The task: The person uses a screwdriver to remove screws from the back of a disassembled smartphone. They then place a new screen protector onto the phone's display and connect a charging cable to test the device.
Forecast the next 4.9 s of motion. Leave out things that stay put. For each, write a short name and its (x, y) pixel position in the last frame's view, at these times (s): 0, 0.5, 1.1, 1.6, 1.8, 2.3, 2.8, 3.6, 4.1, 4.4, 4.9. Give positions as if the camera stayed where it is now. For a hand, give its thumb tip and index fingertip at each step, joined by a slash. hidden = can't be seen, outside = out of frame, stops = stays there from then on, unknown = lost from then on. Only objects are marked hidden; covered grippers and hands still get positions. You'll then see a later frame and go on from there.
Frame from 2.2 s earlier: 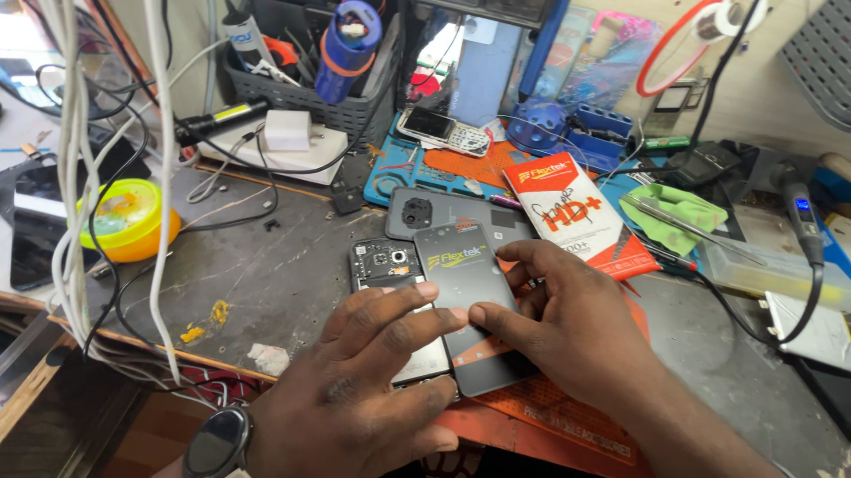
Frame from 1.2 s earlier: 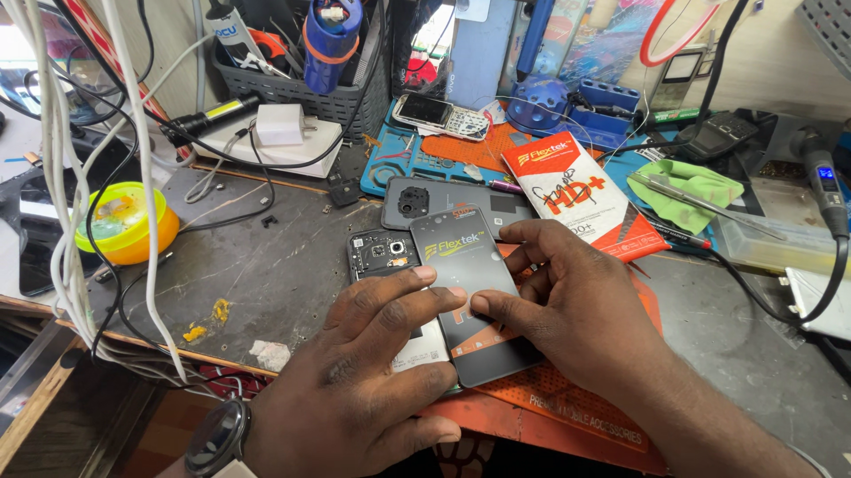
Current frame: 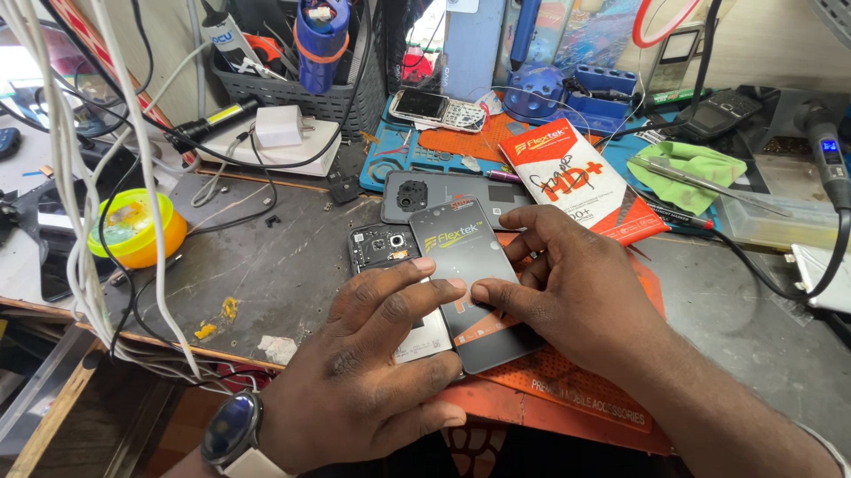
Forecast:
opened smartphone with exposed battery: (402, 300) (404, 309) (409, 308) (410, 305) (410, 304) (412, 303) (412, 303) (414, 303) (416, 302) (418, 303) (417, 310)
left hand: (465, 425)/(443, 372) (463, 434)/(442, 377) (468, 436)/(447, 376) (475, 434)/(446, 372) (478, 435)/(443, 371) (481, 435)/(451, 372) (470, 437)/(453, 374) (471, 442)/(452, 370) (483, 436)/(453, 369) (488, 433)/(453, 372) (482, 437)/(455, 380)
right hand: (468, 294)/(505, 223) (471, 291)/(505, 222) (475, 295)/(507, 223) (473, 291)/(508, 221) (470, 292)/(508, 221) (471, 293)/(512, 219) (473, 296)/(515, 216) stops

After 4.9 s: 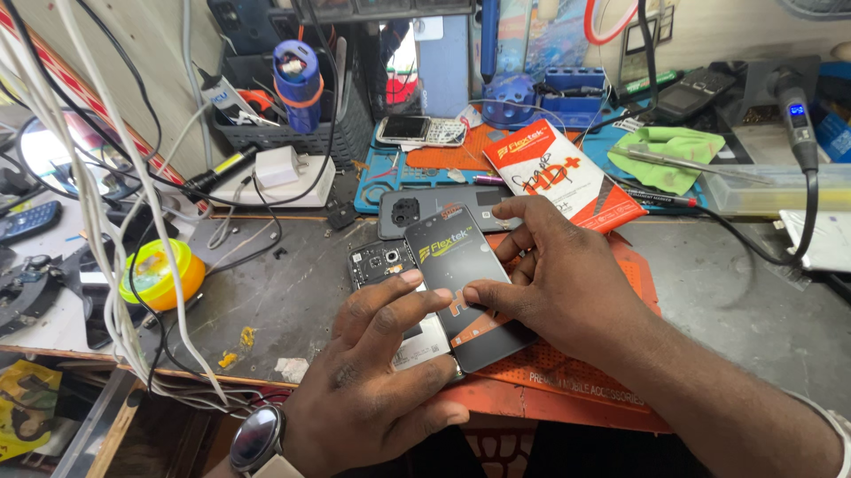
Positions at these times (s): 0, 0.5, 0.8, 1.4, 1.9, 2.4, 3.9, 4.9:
Flextek replacement screen panel: (467, 289) (467, 287) (468, 286) (470, 287) (470, 288) (465, 290) (444, 289) (442, 294)
opened smartphone with exposed battery: (402, 313) (405, 312) (406, 312) (407, 312) (407, 313) (400, 318) (373, 322) (374, 324)
left hand: (469, 424)/(444, 374) (476, 431)/(443, 370) (476, 426)/(442, 373) (477, 428)/(442, 381) (475, 429)/(443, 374) (444, 396)/(424, 346) (419, 407)/(408, 384) (421, 408)/(408, 384)
right hand: (461, 294)/(497, 211) (462, 295)/(495, 212) (462, 296)/(495, 211) (465, 292)/(498, 211) (466, 290)/(497, 209) (460, 299)/(496, 214) (455, 431)/(451, 344) (450, 439)/(446, 349)

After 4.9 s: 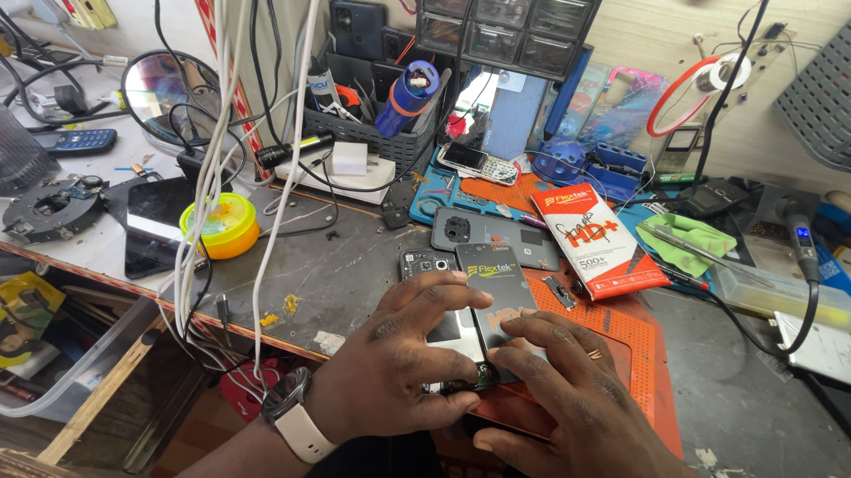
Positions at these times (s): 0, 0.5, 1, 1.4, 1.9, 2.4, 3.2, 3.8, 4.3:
left hand: (472, 406)/(465, 381) (471, 404)/(463, 382) (472, 404)/(464, 381) (474, 408)/(467, 383) (468, 403)/(458, 336) (464, 396)/(462, 338) (463, 384)/(449, 343) (464, 383)/(450, 340) (470, 406)/(440, 374)
right hand: (481, 443)/(496, 359) (480, 445)/(496, 358) (481, 444)/(496, 357) (480, 442)/(496, 356) (470, 458)/(481, 374) (474, 449)/(479, 373) (468, 438)/(486, 360) (470, 439)/(480, 362) (478, 420)/(487, 360)

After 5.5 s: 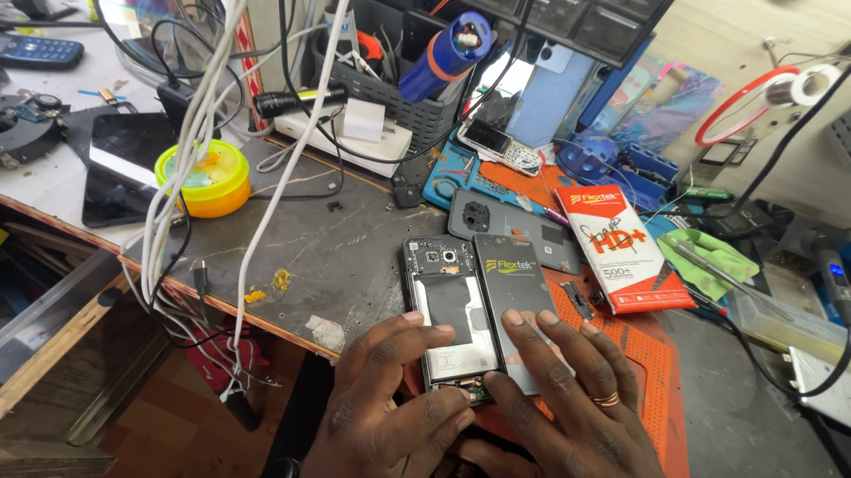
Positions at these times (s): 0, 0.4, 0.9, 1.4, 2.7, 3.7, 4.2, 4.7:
left hand: (477, 419)/(462, 405) (473, 426)/(458, 407) (471, 424)/(455, 413) (393, 343)/(388, 313) (388, 309)/(426, 296) (395, 303)/(430, 294) (395, 305)/(426, 293) (393, 301)/(421, 290)
right hand: (469, 453)/(497, 384) (470, 469)/(521, 378) (458, 459)/(495, 377) (465, 456)/(501, 378) (481, 406)/(479, 397) (493, 425)/(489, 410) (481, 417)/(473, 373) (487, 408)/(473, 384)

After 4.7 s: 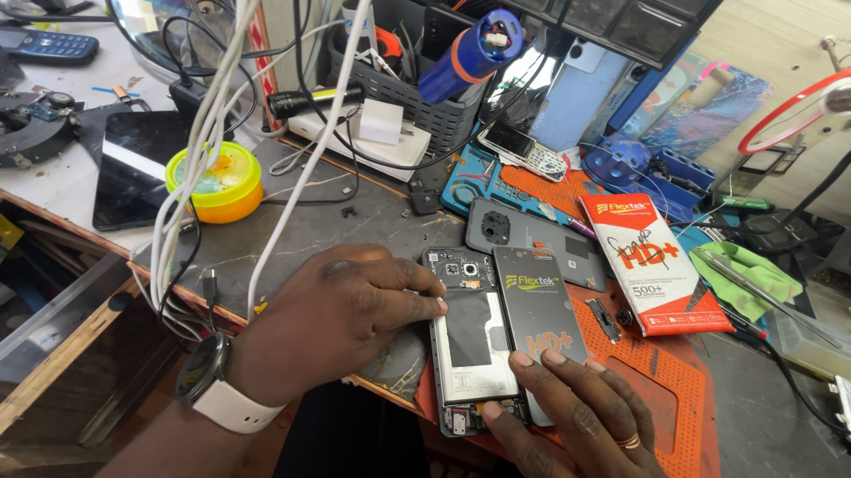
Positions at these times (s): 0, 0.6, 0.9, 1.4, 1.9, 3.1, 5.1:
left hand: (405, 319)/(435, 308) (404, 320)/(437, 309) (406, 318)/(437, 311) (409, 324)/(436, 312) (409, 328)/(434, 315) (413, 324)/(437, 315) (409, 338)/(438, 319)
right hand: (500, 434)/(486, 409) (500, 427)/(491, 406) (496, 423)/(487, 407) (461, 442)/(497, 417) (477, 430)/(498, 407) (486, 433)/(504, 409) unknown

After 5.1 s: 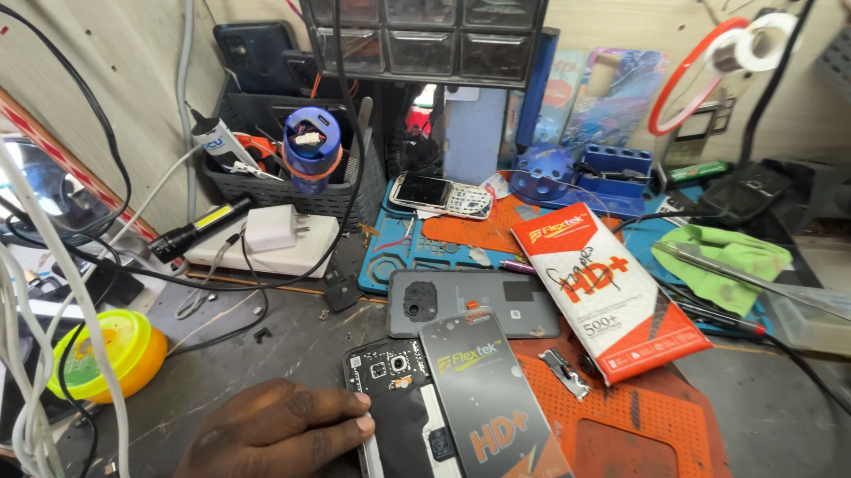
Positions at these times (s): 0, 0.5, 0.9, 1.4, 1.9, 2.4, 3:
opened smartphone with exposed battery: (407, 433) (404, 428) (419, 432) (397, 456) (400, 445) (401, 463) (395, 457)
left hand: (337, 459)/(363, 428) (344, 449)/(364, 423) (332, 446)/(366, 424) (326, 462)/(349, 438) (330, 455)/(352, 431) (319, 455)/(347, 435) (318, 462)/(349, 434)

